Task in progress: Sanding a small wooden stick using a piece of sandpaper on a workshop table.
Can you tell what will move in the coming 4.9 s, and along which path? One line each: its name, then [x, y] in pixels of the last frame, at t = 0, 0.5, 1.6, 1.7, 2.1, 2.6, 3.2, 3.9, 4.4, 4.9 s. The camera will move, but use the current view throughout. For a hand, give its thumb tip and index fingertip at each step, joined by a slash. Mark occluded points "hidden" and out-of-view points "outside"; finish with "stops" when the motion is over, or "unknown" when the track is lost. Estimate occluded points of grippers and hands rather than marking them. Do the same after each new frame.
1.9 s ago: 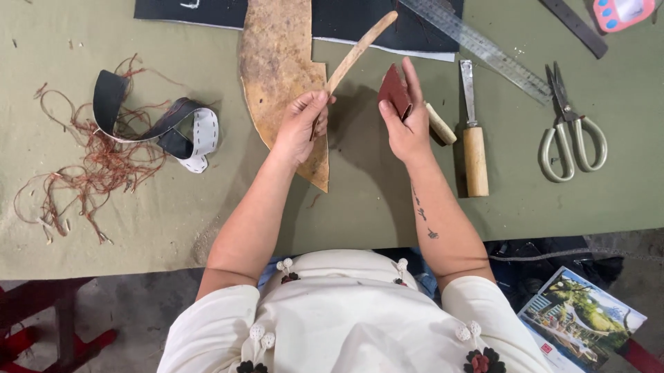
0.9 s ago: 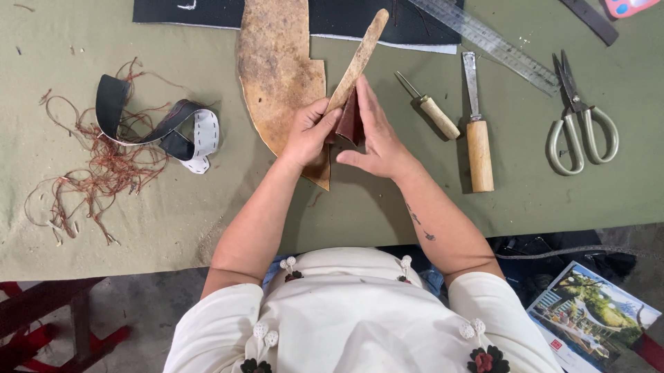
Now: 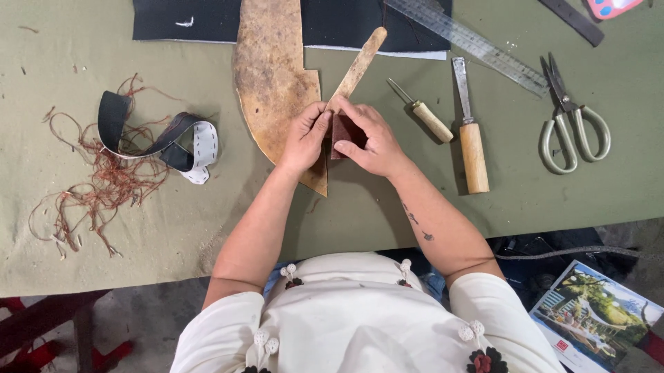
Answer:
flat wooden stick: [350, 82] [353, 89] [363, 101] [363, 100] [346, 92] [328, 79] [359, 98] [357, 112] [366, 97] [358, 110]
folded reddish-brown sandpaper: [345, 135] [359, 141] [365, 136] [359, 143] [426, 95] [377, 109] [360, 135] [375, 121] [362, 132] [379, 118]
left hand: [329, 111]/[340, 110] [334, 115]/[340, 98] [339, 122]/[346, 103] [339, 122]/[345, 104] [334, 118]/[336, 93] [316, 104]/[323, 89] [338, 116]/[344, 107] [344, 126]/[356, 120] [341, 122]/[353, 122] [344, 123]/[353, 115]
right hand: [334, 148]/[339, 98] [358, 114]/[356, 103] [364, 108]/[368, 104] [354, 117]/[360, 110] [450, 71]/[453, 63] [371, 108]/[379, 86] [352, 119]/[360, 94] [375, 105]/[383, 83] [362, 114]/[367, 93] [374, 105]/[385, 78]

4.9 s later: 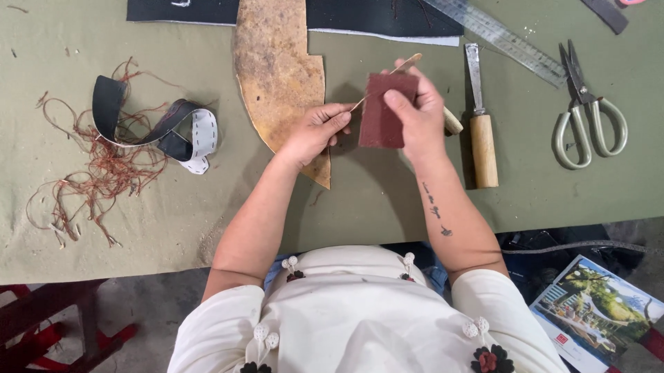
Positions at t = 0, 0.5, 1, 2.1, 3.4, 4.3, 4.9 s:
flat wooden stick: [364, 99] [366, 99] [373, 85] [368, 100] [372, 95] [351, 78] [364, 95]
folded reddish-brown sandpaper: [386, 110] [390, 106] [370, 121] [390, 107] [398, 101] [366, 126] [379, 114]
left hand: [349, 114]/[358, 105] [349, 116]/[359, 107] [353, 115]/[363, 104] [355, 120]/[362, 102] [353, 119]/[359, 102] [341, 105]/[345, 82] [347, 114]/[358, 92]
right hand: [381, 96]/[394, 66] [388, 92]/[402, 61] [370, 103]/[386, 70] [385, 93]/[405, 59] [399, 84]/[415, 56] [358, 113]/[367, 85] [374, 99]/[380, 77]

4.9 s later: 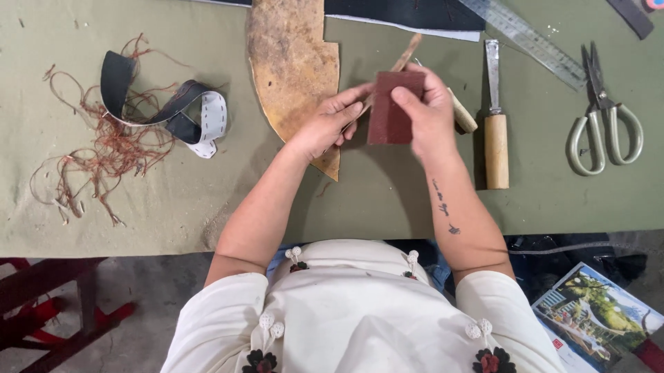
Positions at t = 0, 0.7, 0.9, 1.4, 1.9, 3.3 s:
flat wooden stick: [380, 87] [364, 99] [379, 98] [368, 95] [371, 97] [365, 109]
folded reddish-brown sandpaper: [394, 108] [387, 111] [415, 94] [393, 106] stops
left hand: [361, 105]/[374, 84] [363, 112]/[379, 103] [366, 118]/[381, 112] [364, 122]/[373, 118] [368, 113]/[361, 127] [368, 122]/[377, 91]
right hand: [392, 92]/[398, 70] [387, 92]/[399, 66] [413, 78]/[431, 51] [398, 90]/[408, 60] [397, 90]/[407, 61] [397, 93]/[411, 54]

